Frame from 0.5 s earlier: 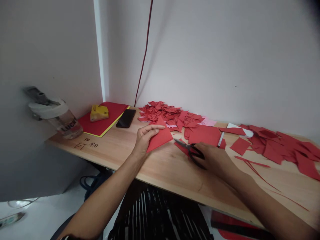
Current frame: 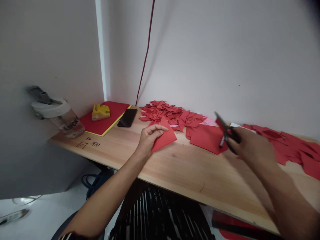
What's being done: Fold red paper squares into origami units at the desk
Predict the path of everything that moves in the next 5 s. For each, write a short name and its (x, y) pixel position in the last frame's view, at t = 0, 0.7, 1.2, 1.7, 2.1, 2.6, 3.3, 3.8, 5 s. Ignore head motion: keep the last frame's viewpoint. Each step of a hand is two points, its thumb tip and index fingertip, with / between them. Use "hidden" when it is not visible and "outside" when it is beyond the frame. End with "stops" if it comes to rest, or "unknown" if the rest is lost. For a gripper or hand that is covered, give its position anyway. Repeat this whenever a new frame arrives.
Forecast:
black scissors: (226, 133) (252, 151) stops
red origami paper square: (164, 136) (177, 141) (185, 144) (190, 139) (193, 137) (191, 137) (191, 137) (191, 139) (198, 149)
left hand: (165, 132)/(166, 131) (178, 136)/(170, 132) (187, 140)/(181, 131) (189, 144)/(184, 134) (195, 148)/(190, 143) (193, 144)/(186, 146) (191, 143)/(183, 144) (191, 147)/(184, 147) (194, 149)/(190, 152)
right hand: (224, 138)/(229, 141) (209, 141)/(204, 130) (196, 148)/(191, 145) (197, 141)/(200, 147) (198, 140)/(202, 146) (197, 141)/(202, 148) (196, 142)/(201, 148) (193, 143)/(193, 139) (198, 140)/(195, 144)

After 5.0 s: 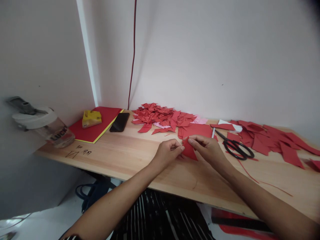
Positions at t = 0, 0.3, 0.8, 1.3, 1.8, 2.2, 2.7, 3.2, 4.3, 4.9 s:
red origami paper square: (189, 148) (188, 150) (187, 151) (188, 150) (187, 150) (189, 151) (187, 144) (185, 143) (185, 143) (182, 141)
left hand: (185, 148)/(182, 152) (183, 149)/(180, 153) (183, 150)/(180, 155) (184, 148)/(179, 149) (183, 147)/(176, 147) (185, 151)/(181, 149) (182, 149)/(182, 149) (182, 147)/(179, 147) (182, 147)/(177, 153) (179, 144)/(174, 150)
right hand: (188, 140)/(186, 143) (187, 140)/(184, 143) (187, 141)/(183, 143) (191, 139)/(186, 139) (190, 139)/(185, 139) (189, 139)/(184, 140) (179, 149)/(185, 155) (180, 149)/(187, 156) (181, 152)/(187, 156) (183, 149)/(186, 158)

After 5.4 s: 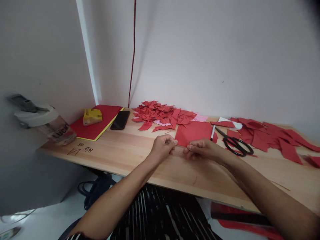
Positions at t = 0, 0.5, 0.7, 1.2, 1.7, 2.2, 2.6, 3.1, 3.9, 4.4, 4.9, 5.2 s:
red origami paper square: (182, 138) (189, 144) (190, 150) (179, 146) (183, 150) (189, 151) (189, 149) (188, 145) (189, 144) (186, 144) (176, 138) (176, 138)
left hand: (179, 141)/(174, 147) (185, 150)/(180, 154) (186, 152)/(181, 156) (178, 140)/(176, 143) (182, 144)/(179, 148) (183, 147)/(177, 153) (182, 143)/(173, 151) (180, 139)/(172, 148) (182, 139)/(174, 149) (186, 145)/(180, 150) (181, 141)/(180, 142) (182, 141)/(181, 143)
right hand: (185, 147)/(185, 155) (181, 150)/(190, 150) (181, 145)/(188, 151) (185, 142)/(190, 148) (183, 142)/(193, 149) (185, 141)/(194, 149) (186, 140)/(197, 148) (190, 137)/(186, 145) (188, 142)/(182, 137) (184, 142)/(190, 147) (185, 143)/(181, 141) (185, 143)/(181, 142)

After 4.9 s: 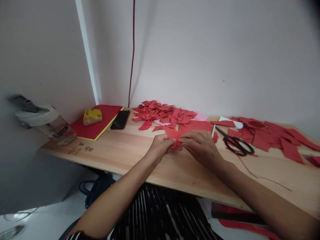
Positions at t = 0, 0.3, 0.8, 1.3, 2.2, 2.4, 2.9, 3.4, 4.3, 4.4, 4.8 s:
red origami paper square: (176, 137) (176, 138) (173, 145) (176, 144) (176, 145) (176, 145) (174, 144) (173, 144) (176, 142) stops
left hand: (180, 140)/(180, 141) (182, 140)/(180, 143) (170, 149)/(174, 147) (172, 147)/(169, 150) (171, 144)/(168, 147) (170, 143)/(168, 147) (172, 150)/(173, 149) (174, 151)/(175, 146) (170, 154)/(172, 146) (169, 155)/(170, 146) (174, 158)/(174, 150)
right hand: (185, 143)/(180, 141) (185, 142)/(181, 142) (180, 147)/(177, 148) (180, 146)/(182, 150) (179, 144)/(184, 149) (179, 144)/(184, 150) (180, 143)/(184, 150) (180, 143)/(180, 145) (177, 159)/(173, 149) (177, 158)/(173, 149) (181, 155)/(176, 149)

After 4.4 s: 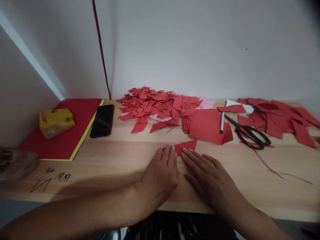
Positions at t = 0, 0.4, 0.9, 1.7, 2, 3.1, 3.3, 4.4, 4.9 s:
red origami paper square: (183, 147) (182, 146) (183, 149) (182, 149) (182, 149) (184, 148) (184, 148) (181, 149) (186, 153)
left hand: (178, 166)/(177, 152) (185, 170)/(182, 158) unknown
right hand: (190, 170)/(182, 157) (195, 166)/(185, 156) (195, 157)/(191, 151) (188, 150)/(193, 156) (187, 148)/(193, 155) (188, 172)/(180, 157) (188, 170)/(183, 152) (181, 178)/(177, 158) (185, 180)/(181, 160)

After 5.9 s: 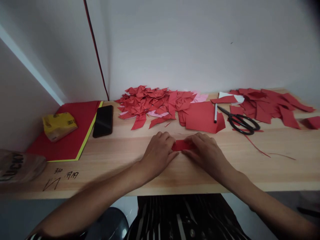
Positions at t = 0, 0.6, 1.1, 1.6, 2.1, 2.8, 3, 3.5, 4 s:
left hand: (178, 153)/(174, 148) (178, 145)/(175, 150) (178, 149)/(177, 153) (175, 146)/(178, 141) (175, 150)/(177, 146) (179, 151)/(178, 149) (179, 152)/(179, 149) (179, 152)/(179, 147) (180, 152)/(180, 145)
right hand: (184, 147)/(186, 144) (187, 146)/(186, 149) (185, 148)/(187, 151) (185, 147)/(187, 148) (187, 140)/(184, 141) (187, 144)/(184, 142) (187, 145)/(184, 142) (185, 145)/(183, 141) (185, 144)/(180, 140)

